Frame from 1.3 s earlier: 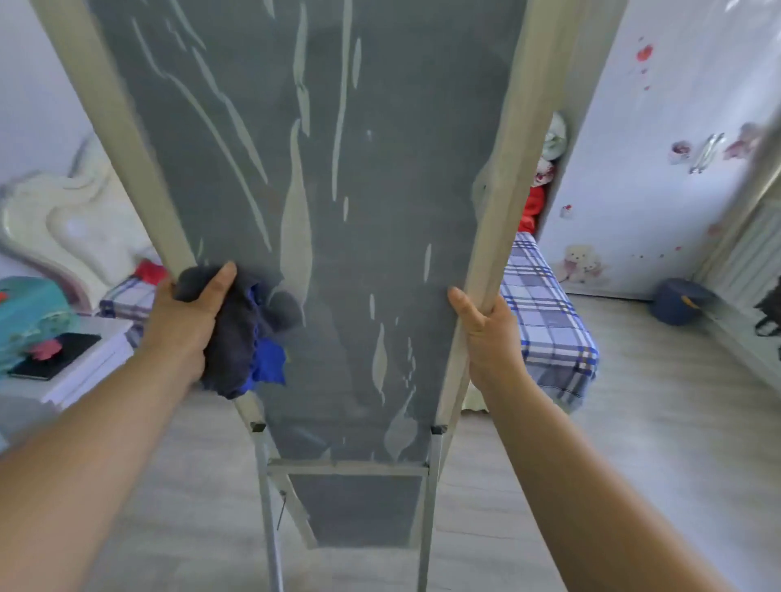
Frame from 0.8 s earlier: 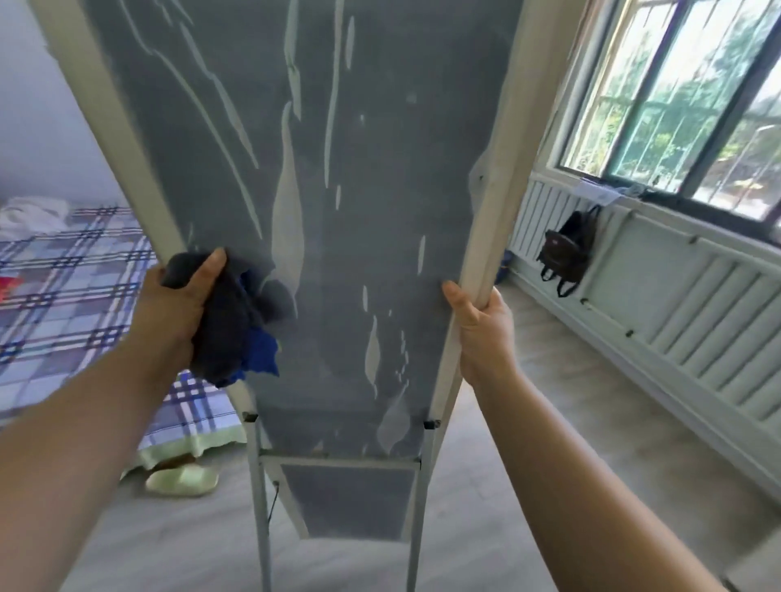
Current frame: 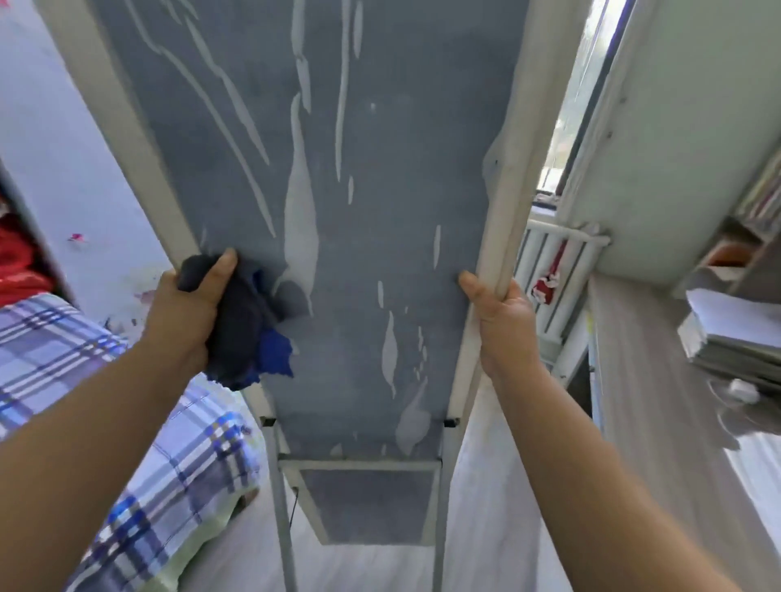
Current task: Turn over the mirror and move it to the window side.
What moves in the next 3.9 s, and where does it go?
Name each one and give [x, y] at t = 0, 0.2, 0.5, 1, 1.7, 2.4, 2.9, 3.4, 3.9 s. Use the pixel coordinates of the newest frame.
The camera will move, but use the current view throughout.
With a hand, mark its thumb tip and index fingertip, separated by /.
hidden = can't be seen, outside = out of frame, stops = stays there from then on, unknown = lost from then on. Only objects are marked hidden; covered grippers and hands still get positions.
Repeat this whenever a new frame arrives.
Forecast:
white-framed standing mirror: [351, 238] [388, 218] [417, 187] [439, 155] [484, 144] [510, 147] [527, 156] [518, 158] [511, 169]
gray and blue cleaning cloth: [242, 323] [296, 280] [343, 236] [386, 185] [443, 165] [488, 156] [513, 172] [525, 176] [524, 191]
left hand: [222, 249]/[212, 266] [287, 217]/[273, 233] [340, 183]/[323, 199] [390, 150]/[386, 160] [450, 138]/[448, 147] [498, 134]/[499, 144] [524, 147]/[528, 157] [539, 154]/[542, 162] [542, 163]/[544, 188]
right hand: [460, 274]/[466, 270] [475, 247]/[481, 247] [485, 207]/[490, 210] [480, 172]/[493, 176] [512, 154]/[520, 158] [514, 154]/[527, 158] [518, 163]/[522, 163] [487, 161]/[488, 162] [475, 174]/[472, 161]

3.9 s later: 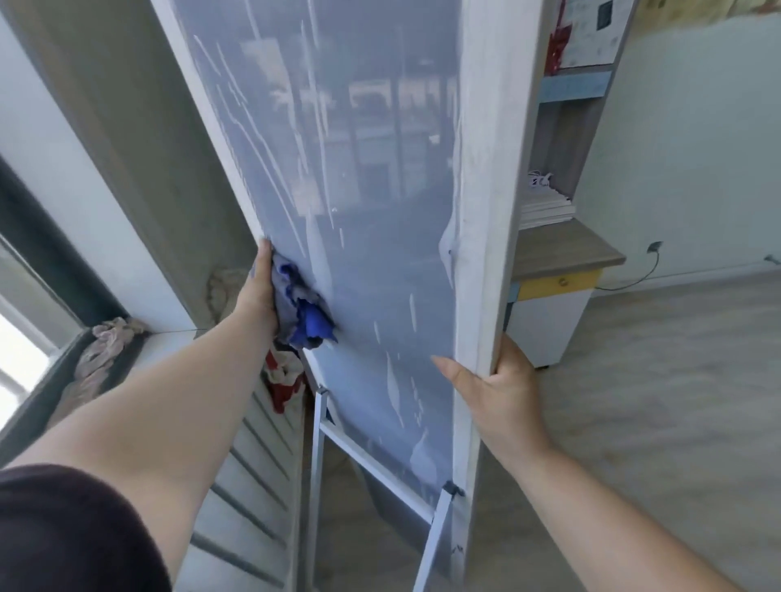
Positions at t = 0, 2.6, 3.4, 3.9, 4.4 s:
white-framed standing mirror: [372, 269] [133, 438] [101, 475] [75, 496] [55, 542]
gray and blue cleaning cloth: [298, 308] [103, 513] outside outside outside
left hand: [270, 231]/[307, 264] [90, 408]/[92, 400] [69, 477]/[45, 475] [56, 532]/[32, 483] outside
right hand: [434, 356]/[445, 342] outside/[170, 509] [140, 554]/[160, 527] [133, 587]/[152, 550] outside

